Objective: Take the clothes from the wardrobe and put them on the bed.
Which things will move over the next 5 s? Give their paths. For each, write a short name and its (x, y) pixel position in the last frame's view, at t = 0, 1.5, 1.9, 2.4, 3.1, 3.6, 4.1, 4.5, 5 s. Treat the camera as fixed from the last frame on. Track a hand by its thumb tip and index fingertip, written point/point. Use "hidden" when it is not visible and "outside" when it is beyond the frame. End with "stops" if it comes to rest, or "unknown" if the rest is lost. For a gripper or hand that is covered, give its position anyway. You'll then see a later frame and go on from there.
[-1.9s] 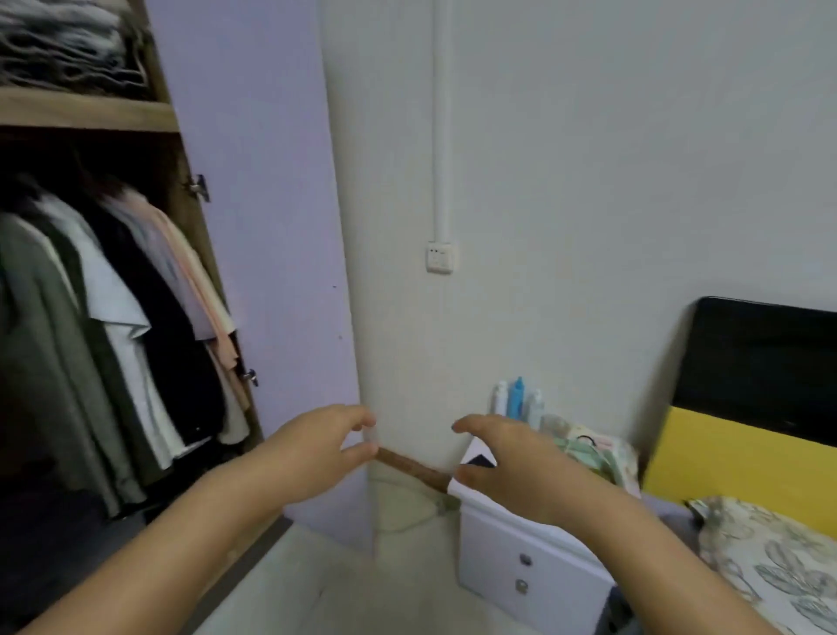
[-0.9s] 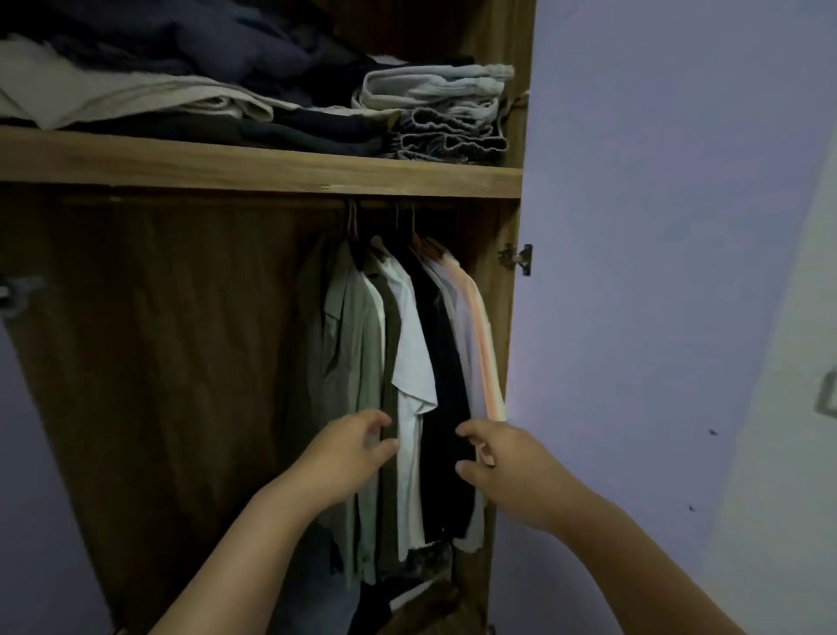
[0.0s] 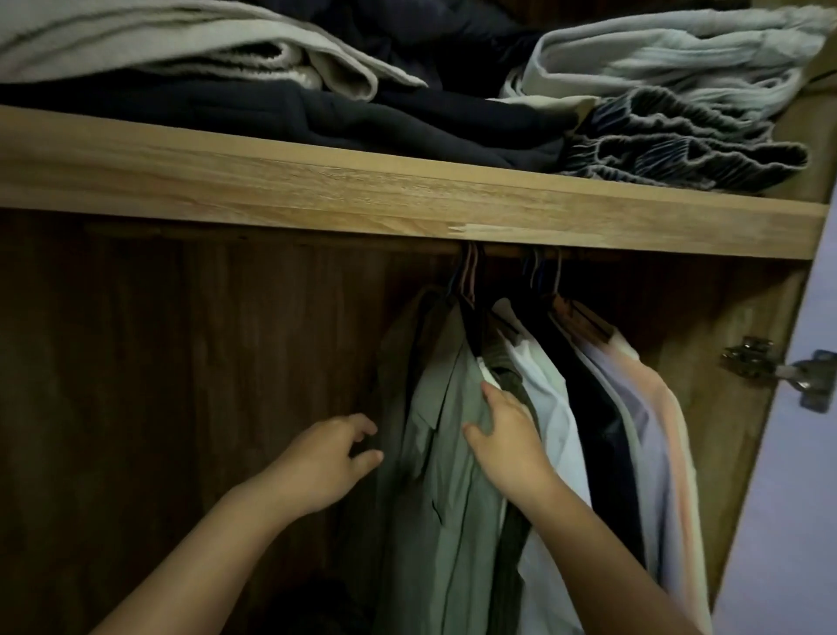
sage green shirt on blue hanger: (445, 491) (437, 450) (432, 495) (476, 604) outside hidden hidden hidden hidden
cream garment on black hanger: (487, 374) (485, 530) (482, 588) hidden hidden hidden hidden hidden hidden
left hand: (385, 448)/(384, 418) (355, 372)/(368, 364) (344, 361)/(358, 354) (414, 419)/(430, 432) outside unknown
right hand: (464, 416)/(476, 375) (446, 369)/(440, 326) (436, 467)/(419, 422) outside/(546, 628) unknown

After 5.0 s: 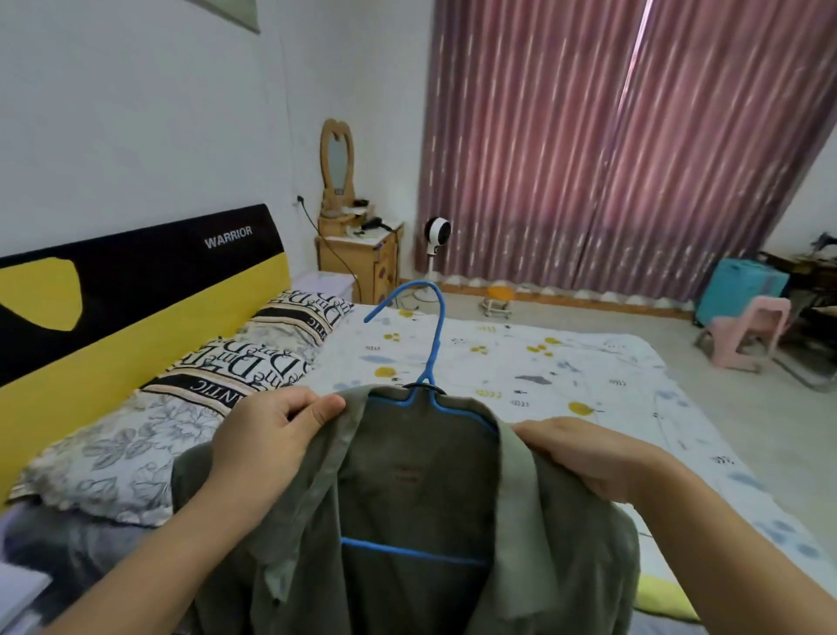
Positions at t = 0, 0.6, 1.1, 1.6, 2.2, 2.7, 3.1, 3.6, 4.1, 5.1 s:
sage green shirt on blue hanger: (412, 543) (425, 496) (388, 469) (365, 467) (374, 432) (384, 448) (388, 472) (397, 495) stops
cream garment on black hanger: hidden hidden (467, 366) (443, 359) (432, 350) (438, 373) (434, 374) (434, 374) (434, 374) hidden
left hand: (340, 390)/(326, 431) (379, 356)/(370, 379) (346, 351)/(335, 364) (320, 353)/(318, 357) (353, 335)/(343, 348) (371, 360)/(365, 371) (378, 386)/(376, 392) (393, 413)/(384, 401) (385, 375)/(383, 379) outside
right hand: (497, 435)/(489, 462) (494, 418)/(487, 427) (461, 348)/(465, 356) (455, 332)/(452, 340) (430, 340)/(431, 346) (427, 371)/(429, 374) (428, 396)/(435, 402) (441, 424)/(441, 415) (415, 377)/(412, 378) (78, 386)/(54, 384)

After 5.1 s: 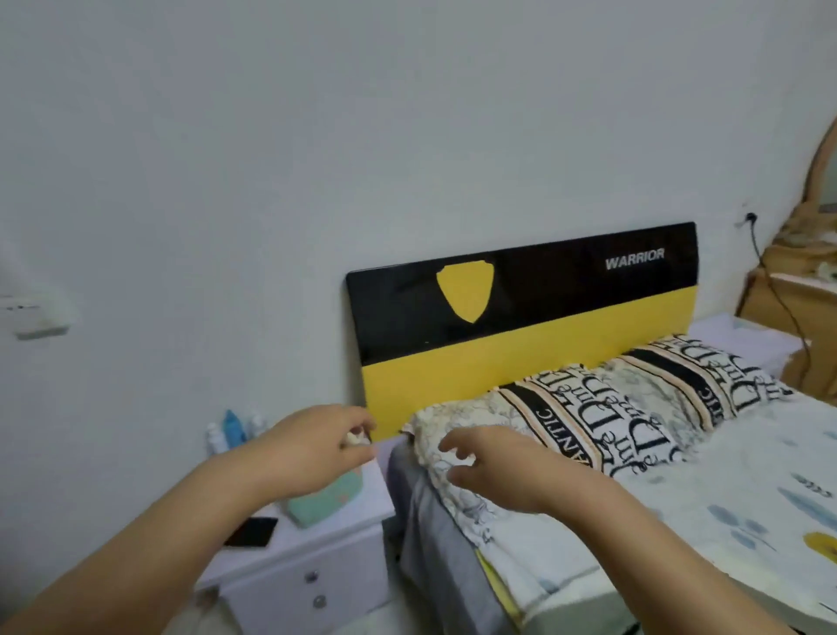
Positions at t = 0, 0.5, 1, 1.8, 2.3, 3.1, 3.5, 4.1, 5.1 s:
left hand: (381, 442)/(382, 422) outside unknown
right hand: (442, 460)/(430, 436) (129, 485)/(110, 466) outside unknown

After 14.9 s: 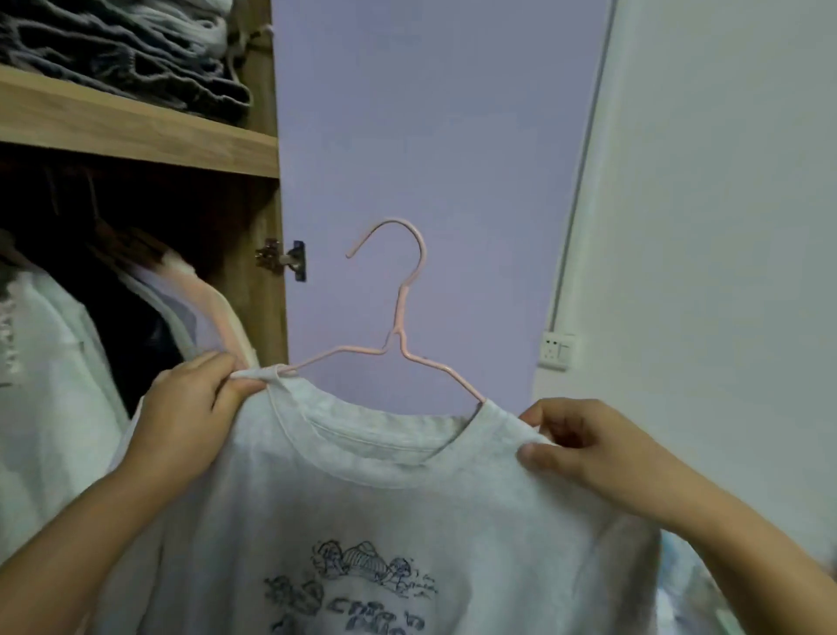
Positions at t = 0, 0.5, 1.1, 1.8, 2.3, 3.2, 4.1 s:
white printed T-shirt on pink hanger: (379, 537) (614, 617) outside hidden hidden hidden hidden
left hand: (249, 376)/(233, 397) (533, 420)/(505, 434) outside unknown
right hand: (513, 450)/(516, 456) outside unknown

